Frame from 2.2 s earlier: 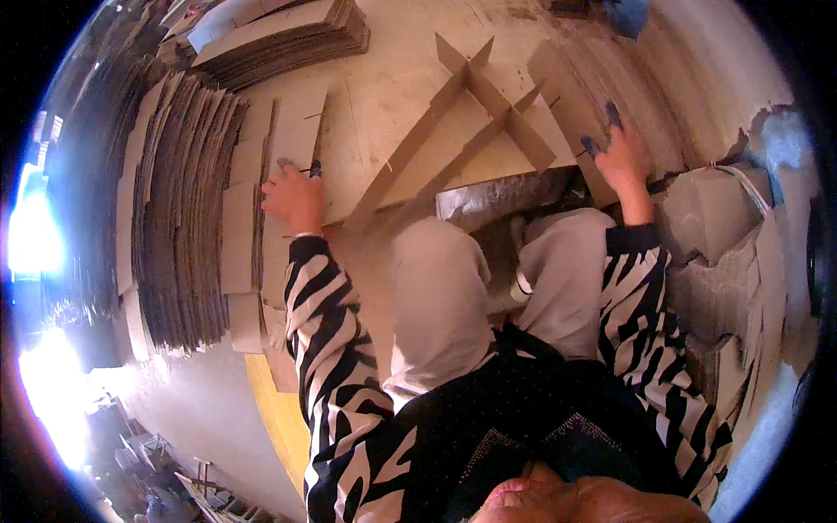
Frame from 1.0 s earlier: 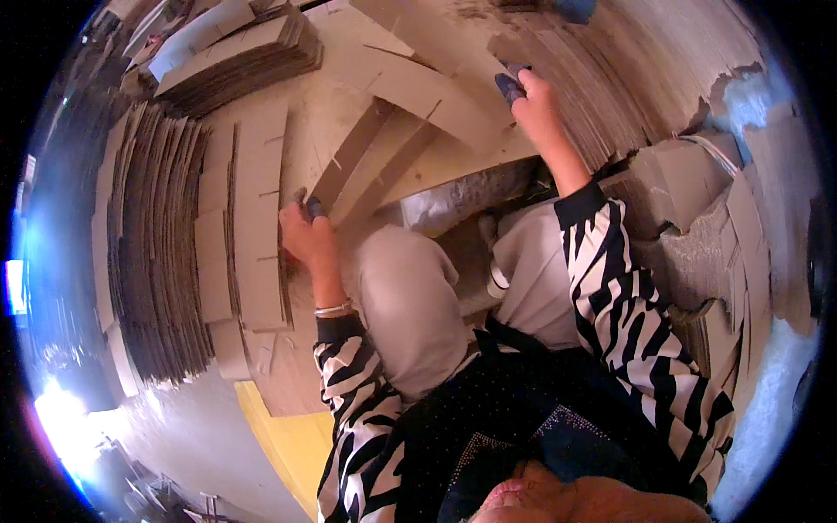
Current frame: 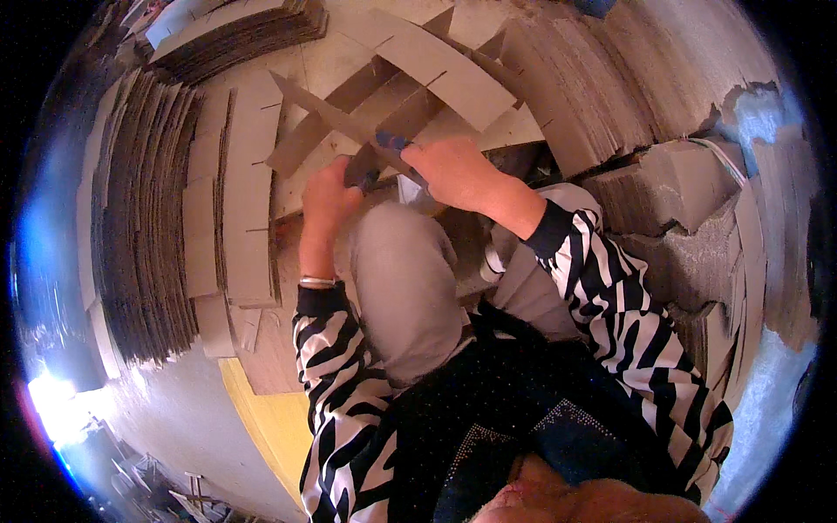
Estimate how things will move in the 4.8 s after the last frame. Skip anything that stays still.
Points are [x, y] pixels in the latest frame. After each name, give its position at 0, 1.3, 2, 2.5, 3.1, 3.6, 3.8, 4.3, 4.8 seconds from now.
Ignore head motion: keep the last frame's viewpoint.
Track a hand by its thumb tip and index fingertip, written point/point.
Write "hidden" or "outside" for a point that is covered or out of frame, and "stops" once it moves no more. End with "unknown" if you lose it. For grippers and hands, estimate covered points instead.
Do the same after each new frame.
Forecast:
cardboard divider grid: [392, 102] [391, 102] [402, 110] [396, 120] [403, 106] [382, 90] [231, 60] hidden hidden
short slotted cardboard strip: [438, 65] [438, 65] [461, 56] [449, 56] [436, 84] hidden hidden hidden hidden
short slotted cardboard strip: [351, 127] [369, 135] [383, 164] [383, 164] [384, 161] hidden hidden hidden hidden
short slotted cardboard strip: hidden hidden hidden hidden [533, 95] [533, 95] [536, 90] [536, 45] [420, 96]
left hand: [346, 182]/[345, 168] [319, 150]/[318, 146] [349, 126]/[341, 119] [343, 126]/[340, 121] [322, 120]/[314, 107] [360, 145]/[351, 100] [225, 150]/[220, 115] [212, 272]/[207, 255] [275, 165]/[269, 157]
right hand: [423, 169]/[414, 158] [451, 179]/[438, 169] [479, 86]/[489, 67] [498, 106]/[490, 87] [487, 116]/[479, 102] [481, 108]/[470, 91] [567, 134]/[577, 108] [575, 112]/[575, 92] [473, 140]/[465, 129]

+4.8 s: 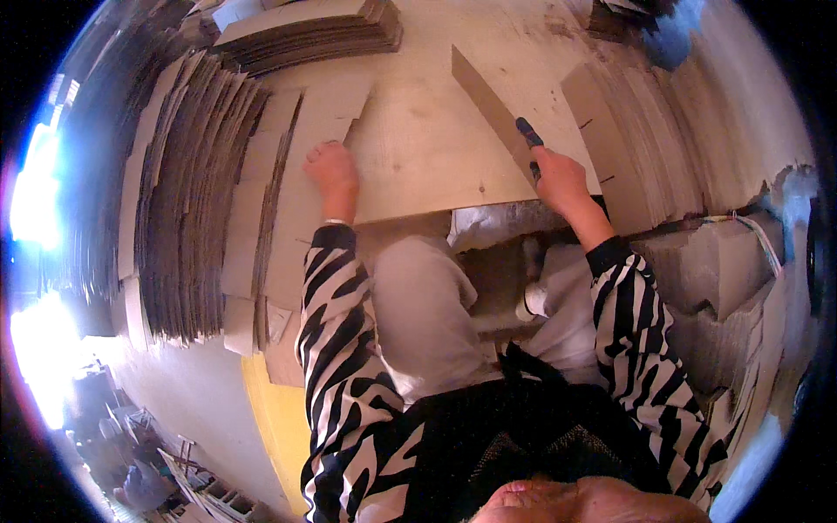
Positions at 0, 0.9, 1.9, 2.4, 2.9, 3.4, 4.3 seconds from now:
short slotted cardboard strip: [500, 118] [468, 98] [504, 119] [451, 130] [476, 118] [524, 90] [598, 111]
long slotted cardboard strip: [318, 177] [469, 189] [491, 184] [473, 205] [491, 182] [494, 166] [474, 194]
long slotted cardboard strip: hidden [366, 175] [362, 174] [393, 162] [411, 139] [443, 141] [413, 147]
short slotted cardboard strip: [604, 144] [604, 144] [604, 144] [604, 144] [604, 144] [604, 144] [445, 101]
left hand: [339, 158]/[333, 149] [453, 174]/[451, 173] [395, 166]/[380, 150] [390, 166]/[393, 162] [380, 144]/[389, 140] [397, 133]/[395, 117] [384, 168]/[376, 160]
right hand: [544, 171]/[537, 158] [516, 159]/[508, 149] [545, 172]/[535, 148] [512, 179]/[501, 164] [526, 169]/[507, 148] [546, 138]/[534, 124] [518, 153]/[512, 122]

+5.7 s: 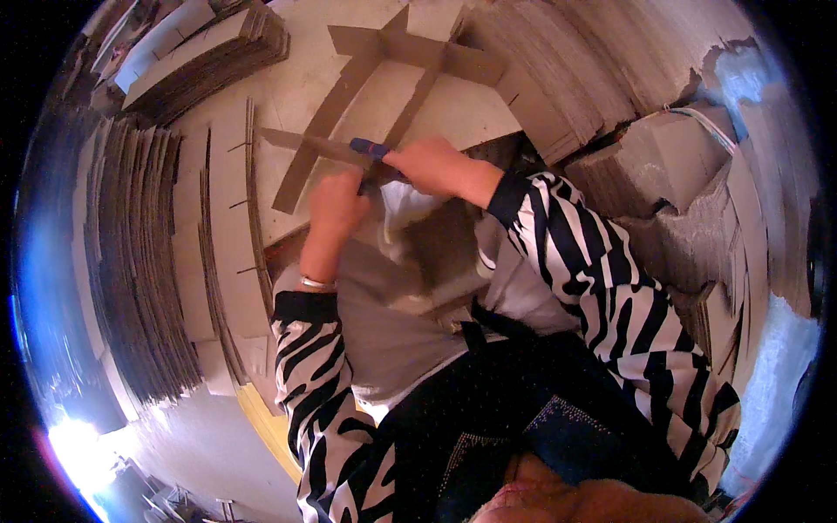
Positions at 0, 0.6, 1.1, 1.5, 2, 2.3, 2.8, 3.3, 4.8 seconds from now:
short slotted cardboard strip: [416, 51] [416, 51] [416, 51] [416, 51] [416, 51] [416, 51] [416, 51] [392, 35] hidden
long slotted cardboard strip: [392, 141] [373, 136] [373, 136] [373, 136] [373, 136] [373, 136] [373, 136] [377, 131] hidden
long slotted cardboard strip: [327, 115] [318, 109] [318, 124] [318, 119] [322, 114] [318, 120] [326, 105] [309, 122] hidden
short slotted cardboard strip: [340, 153] [349, 179] [349, 179] [349, 179] [349, 179] [349, 179] [349, 179] [333, 170] hidden
short slotted cardboard strip: [523, 98] [487, 78] [370, 64] [350, 74] [361, 75] [348, 78] [352, 66] [368, 88] hidden
short slotted cardboard strip: hidden hidden hidden [505, 73] [505, 73] [505, 73] [505, 73] hidden [369, 93]
left hand: [353, 193]/[358, 175] [288, 163]/[280, 156] [298, 151]/[297, 141] [300, 148]/[295, 143] [305, 146]/[299, 142] [303, 152]/[296, 150] [316, 125]/[312, 102] [264, 173]/[263, 177] [260, 178]/[243, 172]
right hand: [409, 174]/[398, 166] [504, 74]/[503, 55] [445, 89]/[431, 70] [427, 125]/[406, 113] [427, 133]/[410, 118] [425, 133]/[407, 115] [426, 119]/[412, 103] [451, 88]/[452, 84] [447, 129]/[439, 114]

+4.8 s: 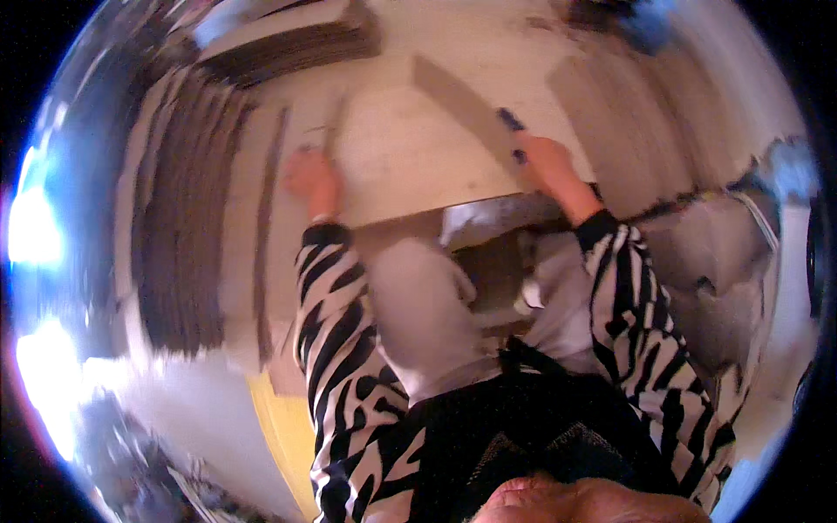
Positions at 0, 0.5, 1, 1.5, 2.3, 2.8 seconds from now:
short slotted cardboard strip: [473, 115] [458, 107] [467, 101] [474, 104] [442, 104] [453, 111]
long slotted cardboard strip: [303, 177] [278, 163] [276, 150] [274, 155] [418, 173] [441, 189]
left hand: [325, 171]/[308, 162] [274, 182]/[269, 172] [267, 170]/[263, 167] [262, 175]/[257, 168] [398, 153]/[408, 150] [312, 159]/[294, 146]
right hand: [521, 159]/[515, 144] [469, 158]/[462, 144] [470, 152]/[467, 139] [471, 155]/[469, 143] [480, 152]/[470, 143] [501, 159]/[492, 143]

